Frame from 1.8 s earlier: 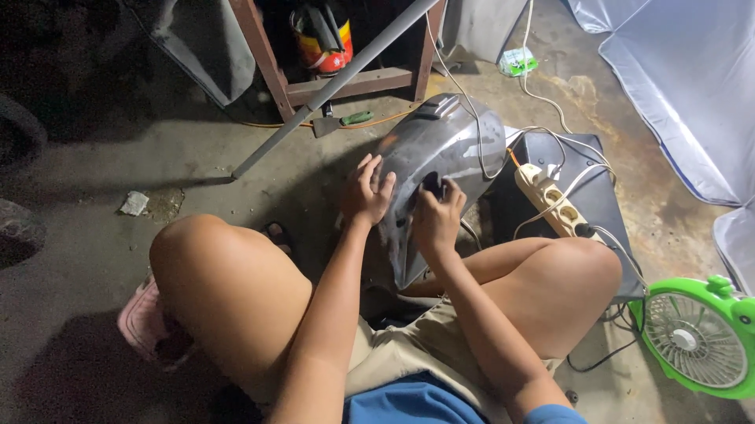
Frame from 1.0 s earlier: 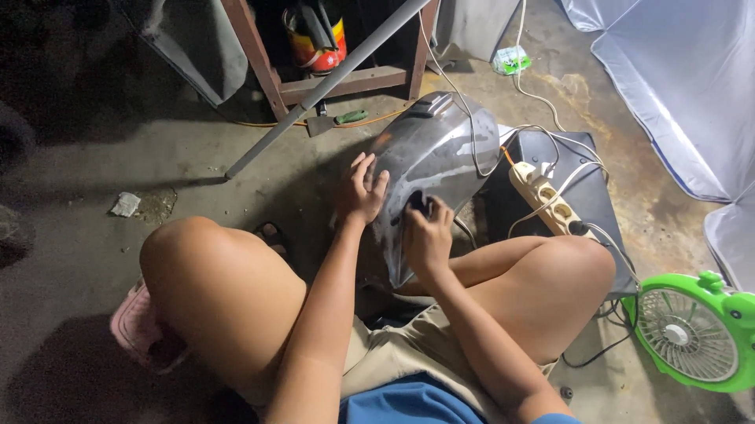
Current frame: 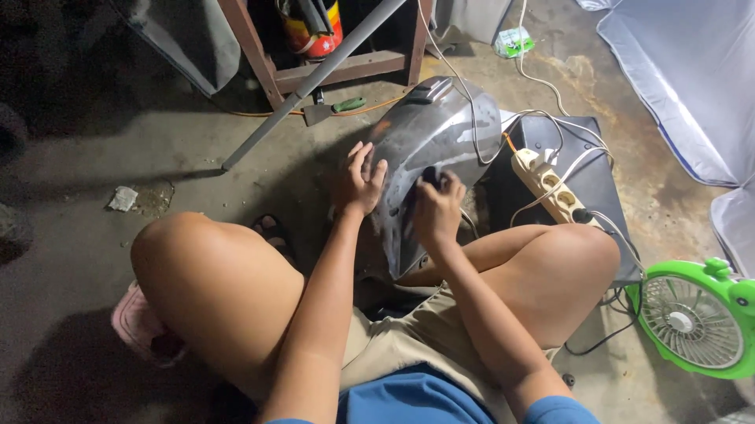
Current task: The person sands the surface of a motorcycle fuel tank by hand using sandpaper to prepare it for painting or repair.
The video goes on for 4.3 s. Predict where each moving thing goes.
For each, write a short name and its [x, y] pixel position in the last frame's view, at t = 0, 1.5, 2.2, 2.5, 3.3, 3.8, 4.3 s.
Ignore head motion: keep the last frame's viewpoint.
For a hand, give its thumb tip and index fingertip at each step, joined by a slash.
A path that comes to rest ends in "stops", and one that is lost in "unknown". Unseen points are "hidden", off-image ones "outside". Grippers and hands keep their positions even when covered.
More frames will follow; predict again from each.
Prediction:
dark folded sandpaper: [431, 178] [418, 182] [432, 171] [426, 176] [412, 187] [434, 171] [411, 187]
right hand: [418, 185]/[417, 188] [408, 198]/[407, 194] [418, 178]/[418, 182] [415, 184]/[415, 189] [403, 198]/[402, 199] [415, 182]/[417, 182] [401, 202]/[403, 200]

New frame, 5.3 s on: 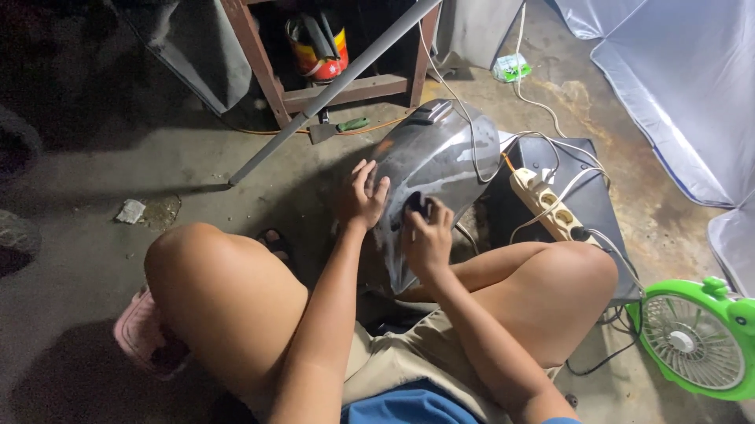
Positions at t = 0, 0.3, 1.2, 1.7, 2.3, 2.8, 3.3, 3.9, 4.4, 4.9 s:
dark folded sandpaper: [416, 204] [415, 207] [414, 205] [436, 183] [433, 190] [425, 200] [436, 194] [430, 203] [437, 203] [435, 209]
right hand: [409, 214]/[409, 211] [408, 225]/[406, 218] [411, 237]/[406, 213] [419, 217]/[421, 182] [419, 221]/[417, 189] [410, 207]/[406, 204] [418, 198]/[417, 200] [409, 210]/[412, 209] [415, 198]/[435, 201] [415, 203]/[438, 202]

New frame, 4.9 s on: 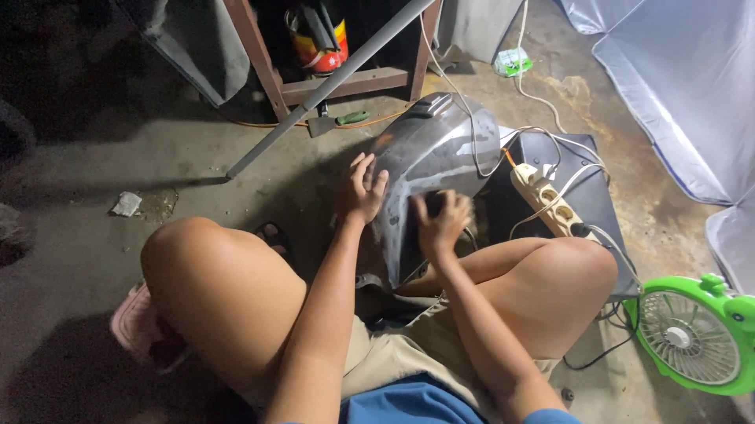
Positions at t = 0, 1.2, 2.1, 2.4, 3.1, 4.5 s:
dark folded sandpaper: [434, 204] [447, 193] stops
right hand: [414, 197]/[438, 196] [427, 183]/[451, 188] [425, 185]/[449, 190] [425, 181]/[448, 188] [417, 187]/[440, 192] [420, 185]/[443, 191]

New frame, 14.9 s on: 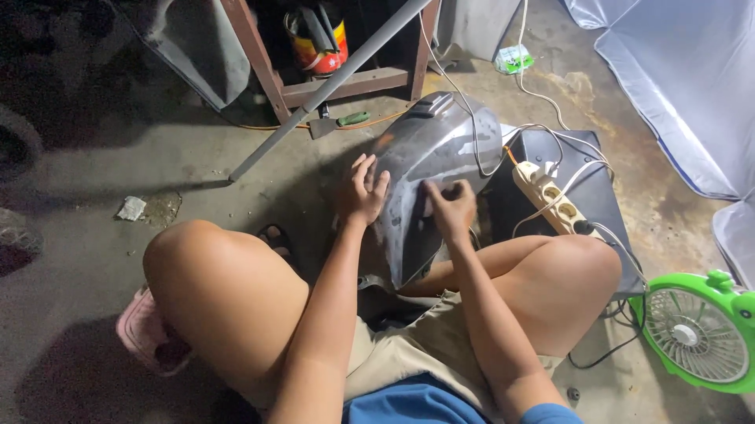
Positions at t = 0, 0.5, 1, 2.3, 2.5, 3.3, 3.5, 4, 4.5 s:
dark folded sandpaper: [447, 193] [453, 190] [438, 200] [448, 192] [432, 200] [453, 190] [440, 195] [435, 208] [444, 198]
right hand: [427, 184]/[444, 191] [433, 179]/[451, 187] [416, 191]/[435, 200] [428, 184]/[445, 192] [408, 194]/[428, 203] [433, 179]/[451, 189] [418, 189]/[438, 197] [414, 197]/[433, 208] [423, 187]/[438, 195]

